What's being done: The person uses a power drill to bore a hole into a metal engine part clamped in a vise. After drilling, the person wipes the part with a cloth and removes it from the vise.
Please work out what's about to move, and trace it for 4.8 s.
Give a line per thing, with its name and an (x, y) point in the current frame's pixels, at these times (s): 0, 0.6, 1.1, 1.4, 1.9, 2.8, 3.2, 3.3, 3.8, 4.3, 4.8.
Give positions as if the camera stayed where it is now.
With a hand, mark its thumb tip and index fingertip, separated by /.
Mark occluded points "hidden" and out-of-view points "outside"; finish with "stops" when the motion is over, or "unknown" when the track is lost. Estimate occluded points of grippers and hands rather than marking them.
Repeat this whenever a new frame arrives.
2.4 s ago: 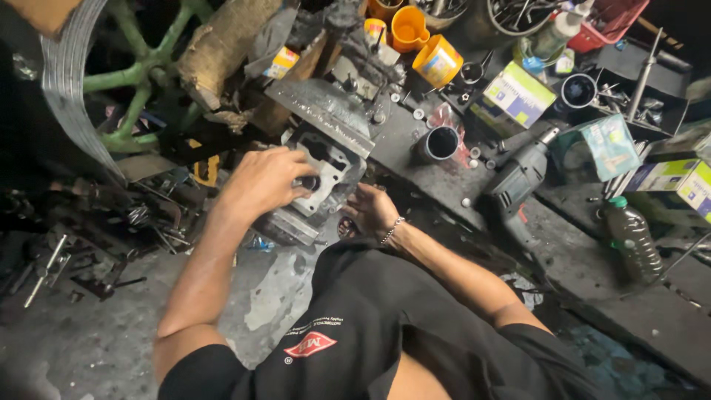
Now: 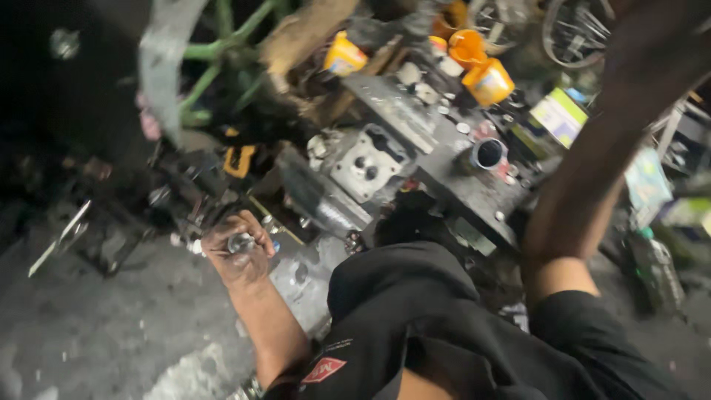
grey cloth rag: hidden (509, 225) (654, 349) (622, 380) outside (647, 353) (608, 306) (621, 302) (654, 329) (705, 393) (553, 388)
metal engine valve: (239, 242) (503, 243) (601, 333) (598, 386) (544, 399) (592, 366) (650, 342) (670, 334) (682, 360) (624, 307) hidden
metal engine valve: hidden (544, 242) hidden hidden hidden outside hidden hidden hidden hidden hidden
left hand: (247, 256)/(242, 229) (504, 252)/(502, 237) (576, 341)/(576, 317) (599, 399)/(595, 374) outside/(553, 390) (545, 378)/(549, 363) (639, 365)/(663, 361) (655, 360)/(672, 361) (654, 394)/outside (624, 308)/(631, 304) (568, 399)/(579, 384)
right hand: outside (506, 254)/(509, 238) (656, 352)/(661, 338) (639, 393)/(627, 374) outside/(599, 395) outside/(706, 344) (605, 322)/(608, 308) (612, 325)/(616, 309) (658, 349)/(648, 332) outside outside/(531, 378)

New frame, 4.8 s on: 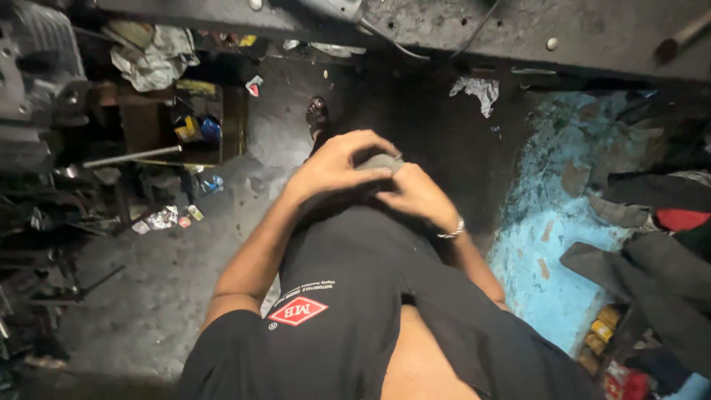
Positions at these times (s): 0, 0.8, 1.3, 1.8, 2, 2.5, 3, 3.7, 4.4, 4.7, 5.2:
grey cloth rag: (380, 167) (386, 160) hidden hidden hidden hidden (356, 188) (246, 123) (183, 129) (167, 101) outside
metal engine valve: hidden hidden hidden hidden (368, 99) (368, 99) (330, 177) (222, 244) (227, 176) (188, 134) (165, 57)
left hand: (384, 171)/(390, 147) (324, 209)/(319, 205) (372, 222)/(372, 220) (393, 147)/(397, 147) (408, 159)/(408, 156) (396, 162)/(401, 170) (329, 183)/(322, 187) (212, 264)/(189, 281) (161, 217)/(136, 226) (146, 207)/(120, 194) (98, 78)/(74, 46)
right hand: (379, 193)/(369, 169) (373, 173)/(373, 157) (452, 174)/(458, 171) (404, 139)/(402, 136) (378, 123)/(378, 118) (366, 132)/(364, 126) (340, 185)/(329, 185) (289, 78)/(251, 63) (215, 165)/(199, 117) (203, 132)/(196, 86) outside

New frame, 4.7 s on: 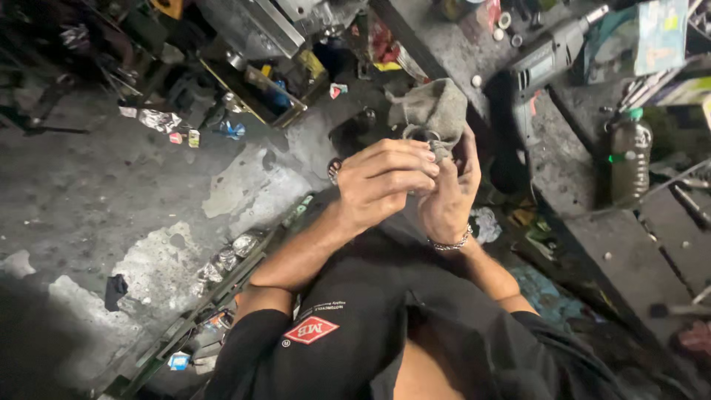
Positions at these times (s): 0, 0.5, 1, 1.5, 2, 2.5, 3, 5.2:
grey cloth rag: (431, 111) (512, 56) (477, 98) (409, 124) (351, 15) outside outside (354, 59)
metal engine valve: (420, 142) (426, 71) outside hidden hidden hidden hidden hidden
left hand: (411, 190)/(427, 176) (425, 67)/(461, 50) outside (390, 117)/(384, 110) outside outside outside unknown
right hand: (441, 154)/(458, 120) (540, 76)/(548, 50) (477, 126)/(490, 101) (434, 124)/(440, 119) (341, 30)/outside outside outside (370, 49)/(366, 37)

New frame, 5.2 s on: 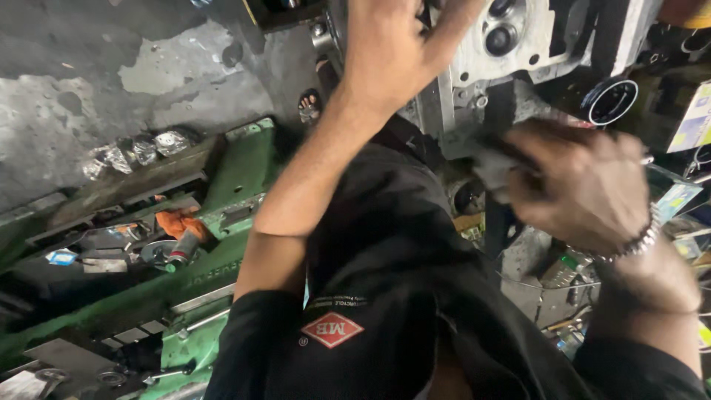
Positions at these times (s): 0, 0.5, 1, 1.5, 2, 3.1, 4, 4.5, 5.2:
grey cloth rag: (489, 156) (529, 158) (541, 134) (549, 150) (543, 119) (507, 133) (507, 105) (491, 54) hidden
right hand: (517, 167)/(518, 145) (540, 143)/(529, 123) (549, 127)/(566, 134) (559, 109)/(565, 105) (538, 121)/(556, 95) (521, 144)/(518, 97) (495, 128)/(527, 60) (500, 85)/(490, 37) (482, 75)/(526, 18)

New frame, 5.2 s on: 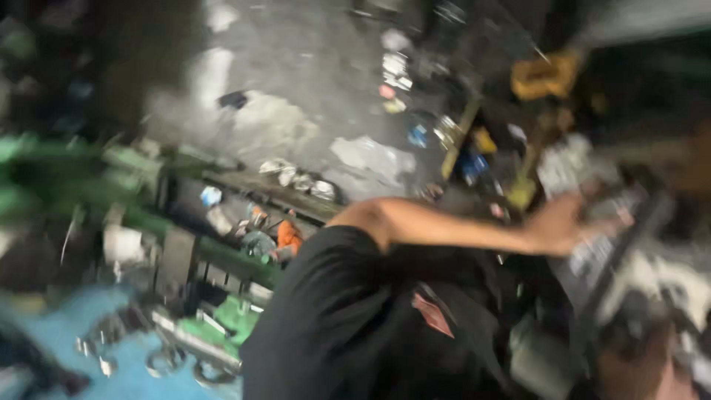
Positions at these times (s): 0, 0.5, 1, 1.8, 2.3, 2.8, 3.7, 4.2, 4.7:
grey cloth rag: hidden hidden hidden (683, 330) (640, 241) (592, 240) outside (654, 300) (656, 306)
left hand: (623, 225)/(608, 186) (621, 223)/(605, 204) (622, 223)/(606, 199) (628, 214)/(619, 182) (581, 259)/(606, 231) (571, 216)/(593, 205) (686, 306)/(698, 314) (688, 288)/(696, 295) (684, 288)/(682, 294)
right hand: (633, 316)/(686, 306) (619, 181)/(667, 209) (635, 198)/(693, 211) (676, 278)/outside (645, 213)/(694, 206) (642, 254)/(683, 251) outside (628, 334)/(650, 325) (633, 336)/(653, 342)

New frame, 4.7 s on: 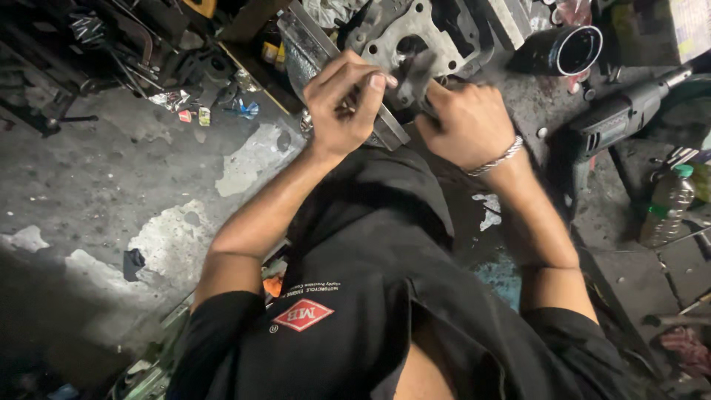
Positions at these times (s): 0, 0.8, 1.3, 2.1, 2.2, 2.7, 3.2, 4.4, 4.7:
grey cloth rag: (416, 78) (432, 67) (484, 59) (462, 85) (427, 82) (596, 119) hidden hidden hidden
left hand: (379, 72)/(386, 76) (388, 80)/(392, 83) (284, 95)/(278, 57) (333, 70)/(306, 58) (335, 71)/(311, 59) (337, 68)/(316, 61) (348, 57)/(328, 51) (330, 72)/(305, 68) (331, 93)/(308, 89)
right hand: (432, 117)/(447, 103) (468, 100)/(447, 77) (480, 104)/(471, 80) (460, 130)/(469, 114) (432, 142)/(441, 108) (590, 144)/(610, 110) (696, 44)/outside (573, 30)/(566, 9) (556, 66)/(564, 52)

